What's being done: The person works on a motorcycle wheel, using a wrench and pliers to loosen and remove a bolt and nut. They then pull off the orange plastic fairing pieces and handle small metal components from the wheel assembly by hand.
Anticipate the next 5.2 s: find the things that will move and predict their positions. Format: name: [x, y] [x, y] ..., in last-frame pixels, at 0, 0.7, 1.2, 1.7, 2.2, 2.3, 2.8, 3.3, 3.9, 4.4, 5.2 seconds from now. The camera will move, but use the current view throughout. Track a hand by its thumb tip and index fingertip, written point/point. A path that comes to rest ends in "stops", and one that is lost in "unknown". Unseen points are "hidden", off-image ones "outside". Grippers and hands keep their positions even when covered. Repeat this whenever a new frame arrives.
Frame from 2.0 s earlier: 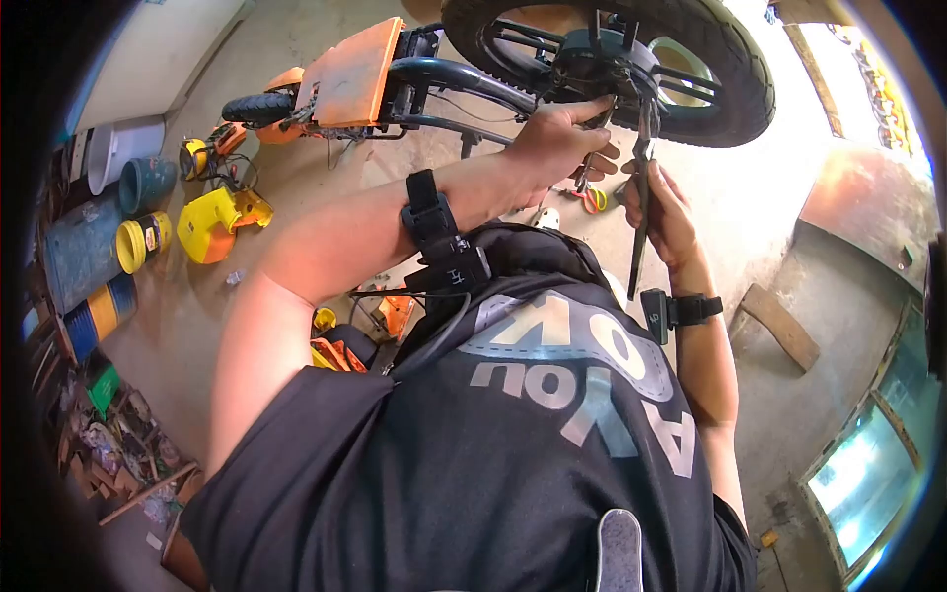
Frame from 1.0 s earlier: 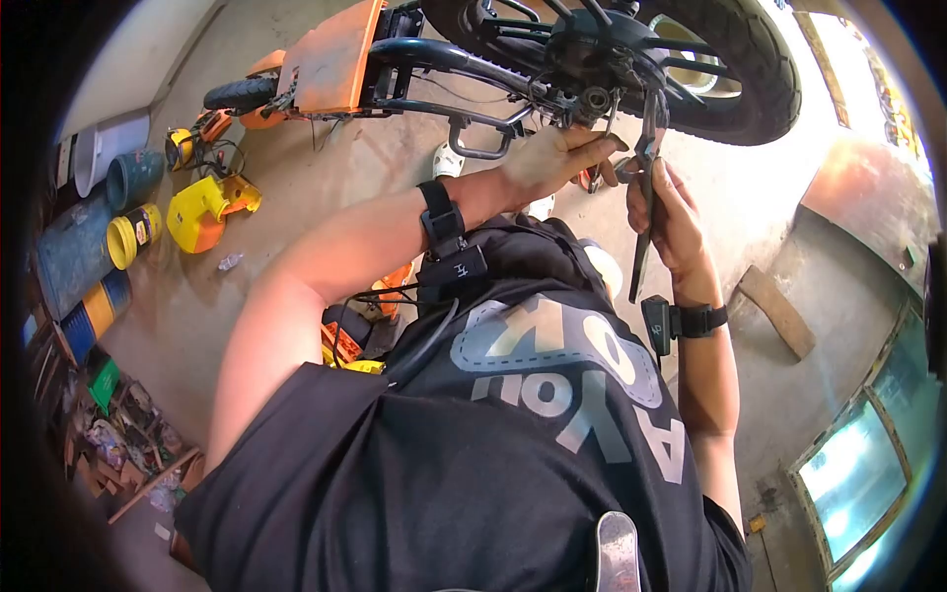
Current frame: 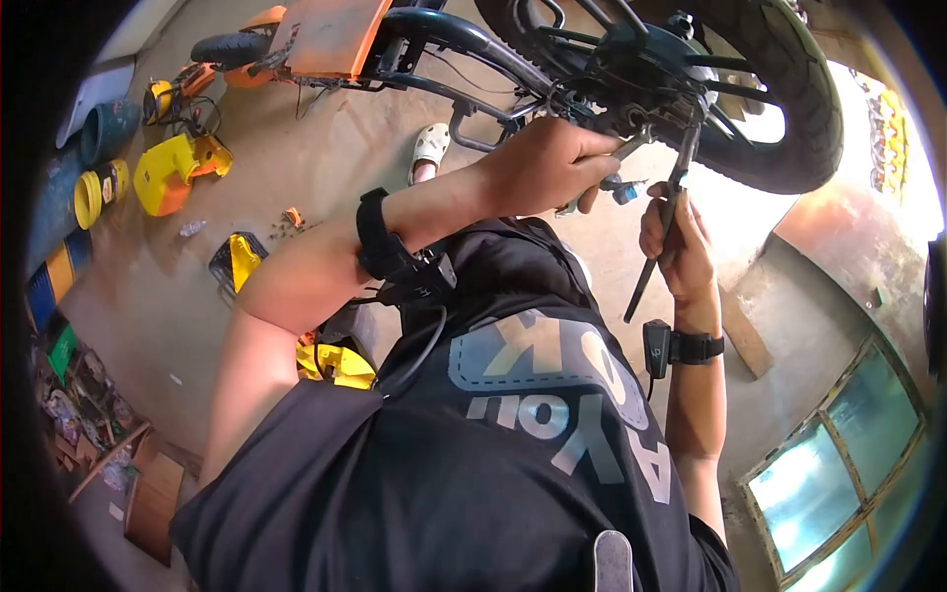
small steel spanner: [614, 157] [636, 121] [650, 124] [658, 128] [652, 137] [643, 133] [641, 143] [640, 143] [629, 149] [634, 142] [663, 129]
left hand: [614, 167]/[616, 173] [629, 122]/[601, 137] [639, 130]/[617, 143] [649, 135]/[626, 140] [651, 157]/[628, 154] [632, 158]/[621, 161] [643, 158]/[631, 180] [635, 178]/[636, 170] [625, 178]/[615, 180] [625, 158]/[606, 166] [657, 131]/[634, 144]

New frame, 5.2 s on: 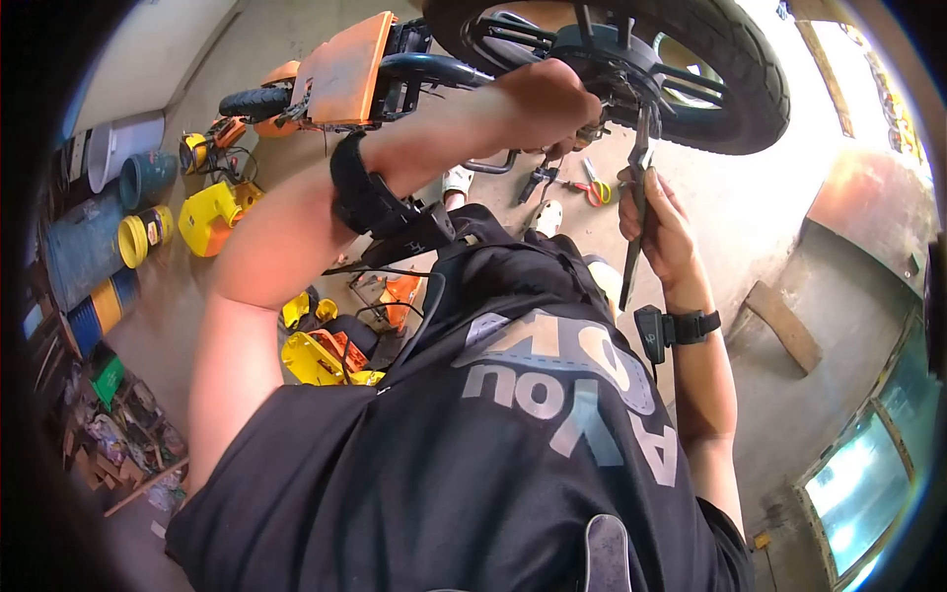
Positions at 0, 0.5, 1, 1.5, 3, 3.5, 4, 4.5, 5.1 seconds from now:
large adjustable wrench: [636, 195] [640, 197] [642, 171] hidden hidden hidden [641, 200] stops
left hand: [587, 115]/[579, 134] [594, 117]/[579, 141] [531, 137]/[556, 111] [608, 121]/[583, 135] unknown

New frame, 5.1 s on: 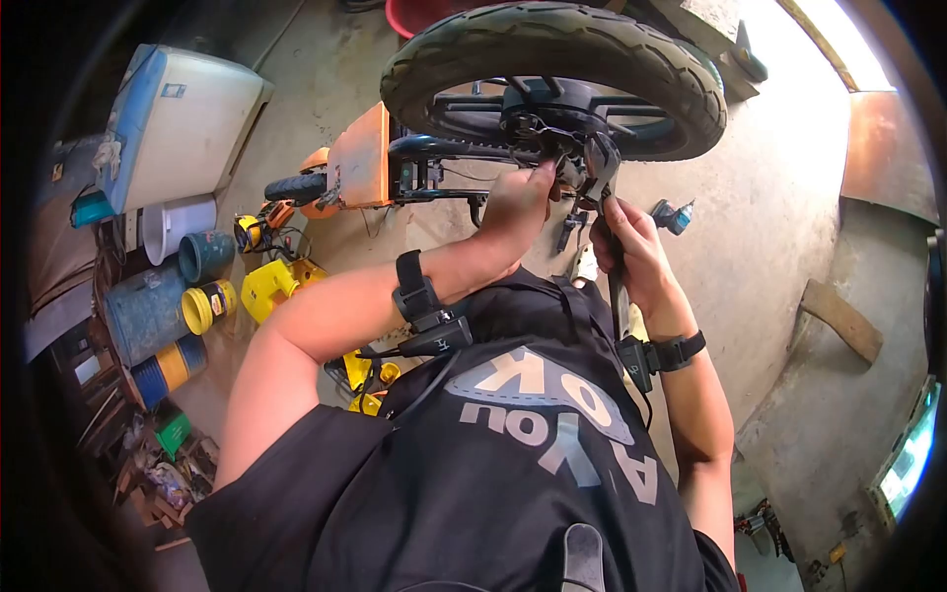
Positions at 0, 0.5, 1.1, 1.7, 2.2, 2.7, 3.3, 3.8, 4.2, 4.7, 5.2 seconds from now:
large adjustable wrench: [608, 225] [610, 222] [616, 240] [605, 354] [582, 433] [444, 428] [424, 409] [543, 419] [510, 412] [486, 370] [488, 363]
small steel spanner: [556, 166] [556, 164] [583, 247] [600, 315] hidden hidden hidden hidden hidden hidden hidden
left hand: [553, 160]/[555, 196] [555, 163]/[558, 203] [481, 200]/[492, 231] [587, 334]/[595, 333] [539, 447]/[576, 437] [531, 589]/[529, 569] [507, 447]/[512, 450] [540, 421]/[539, 409] [546, 306]/[546, 294] [532, 289]/[526, 274] [535, 334]/[529, 322]
right hand: [611, 199]/[587, 210] [611, 200]/[591, 218] [622, 224]/[608, 241] [610, 355]/[607, 348] [574, 456]/[576, 445] [455, 433]/[454, 429] [444, 409]/[439, 407] [562, 431]/[554, 427] [523, 427]/[521, 423] [500, 383]/[495, 381] [485, 368]/[486, 368]

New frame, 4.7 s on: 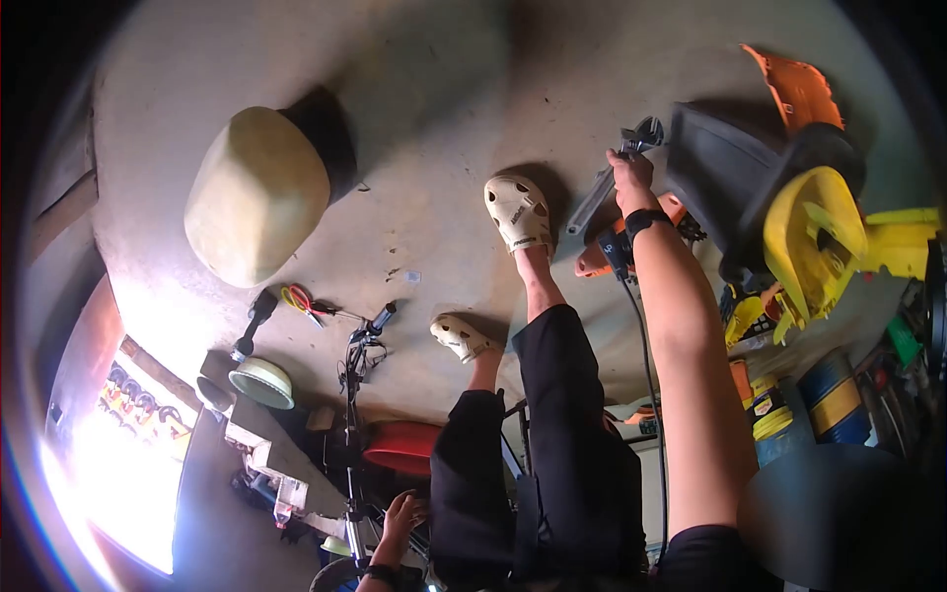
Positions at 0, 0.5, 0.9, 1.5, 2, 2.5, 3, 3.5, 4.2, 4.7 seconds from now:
left hand: [409, 496]/[413, 491] [416, 487]/[424, 477] outside/[389, 562] [507, 545]/[512, 536] outside unknown
right hand: [605, 146]/[612, 150] [591, 279]/[592, 266] [686, 401]/[685, 396] [503, 533]/[523, 517] [379, 555]/[378, 540] [337, 490]/[337, 462] [328, 549]/[325, 528] [375, 559]/[371, 537] [401, 583]/[400, 568] [408, 573]/[409, 559]

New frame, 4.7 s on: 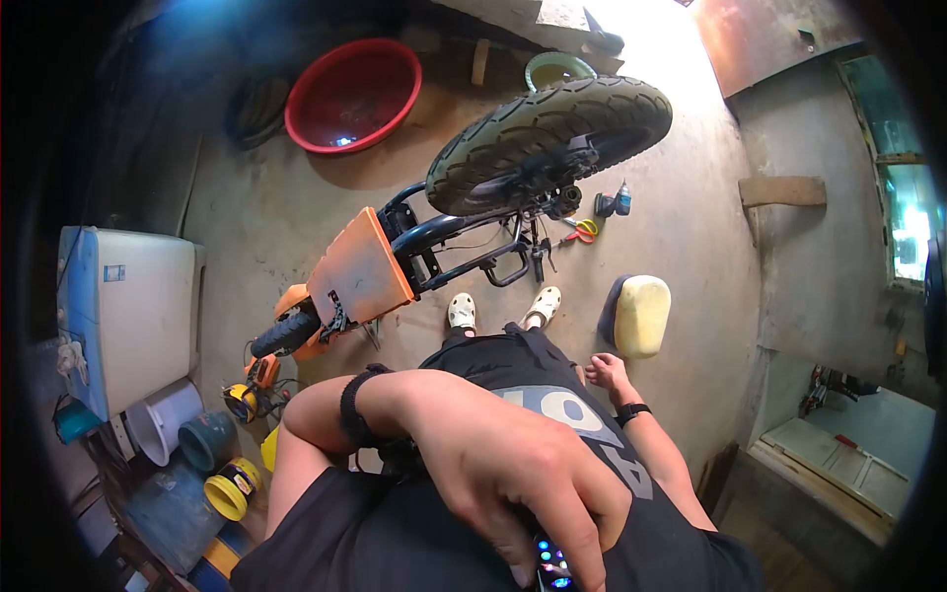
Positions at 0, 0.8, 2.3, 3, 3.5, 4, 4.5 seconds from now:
left hand: [532, 591]/outside [545, 584]/[623, 569] [192, 139]/[214, 114] [416, 248]/[411, 226] [509, 156]/[499, 108] [521, 149]/[513, 101] [507, 159]/[496, 109]
right hand: [591, 355]/[589, 356] [592, 358]/[590, 358] [354, 368]/[352, 300] [500, 561]/[465, 504] [602, 196]/[600, 188] [593, 181]/[584, 181] [588, 164]/[562, 180]

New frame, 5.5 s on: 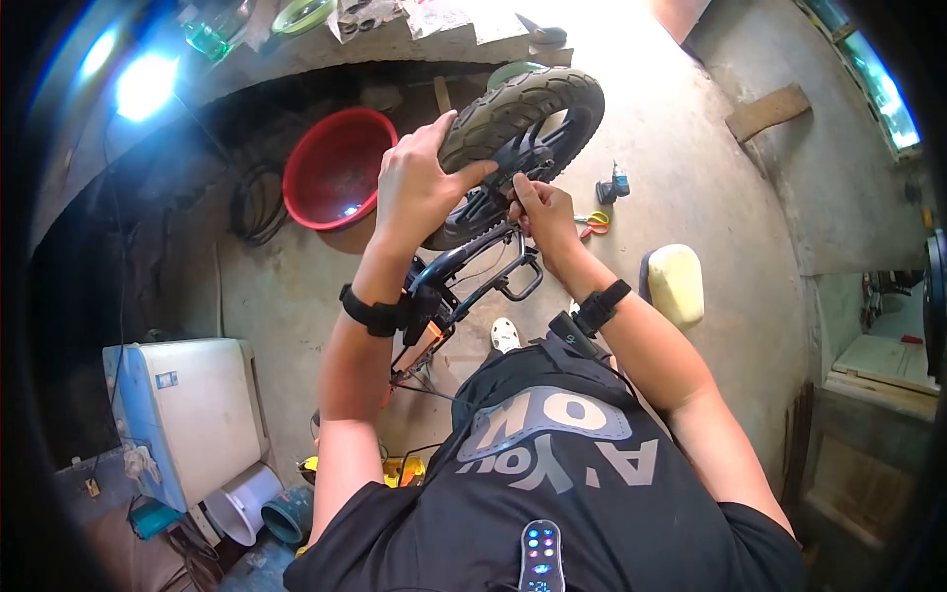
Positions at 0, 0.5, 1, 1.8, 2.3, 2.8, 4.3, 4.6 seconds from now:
motorcycle wheel with black tire: [511, 157] [503, 159] [504, 159] [504, 158] [535, 156] [531, 154] [489, 165] [485, 166]
left hand: [491, 167]/[453, 116] [428, 260]/[390, 228] [449, 326]/[444, 312] [448, 273]/[437, 257] [556, 122]/[534, 65] [490, 165]/[466, 116] [450, 348]/[446, 341] [451, 340]/[447, 332]
right hand: [516, 175]/[508, 198] [530, 160]/[519, 183] [521, 171]/[512, 196] [526, 166]/[518, 193] [529, 161]/[514, 191] [529, 162]/[514, 195] [514, 177]/[508, 201] [515, 178]/[511, 202]

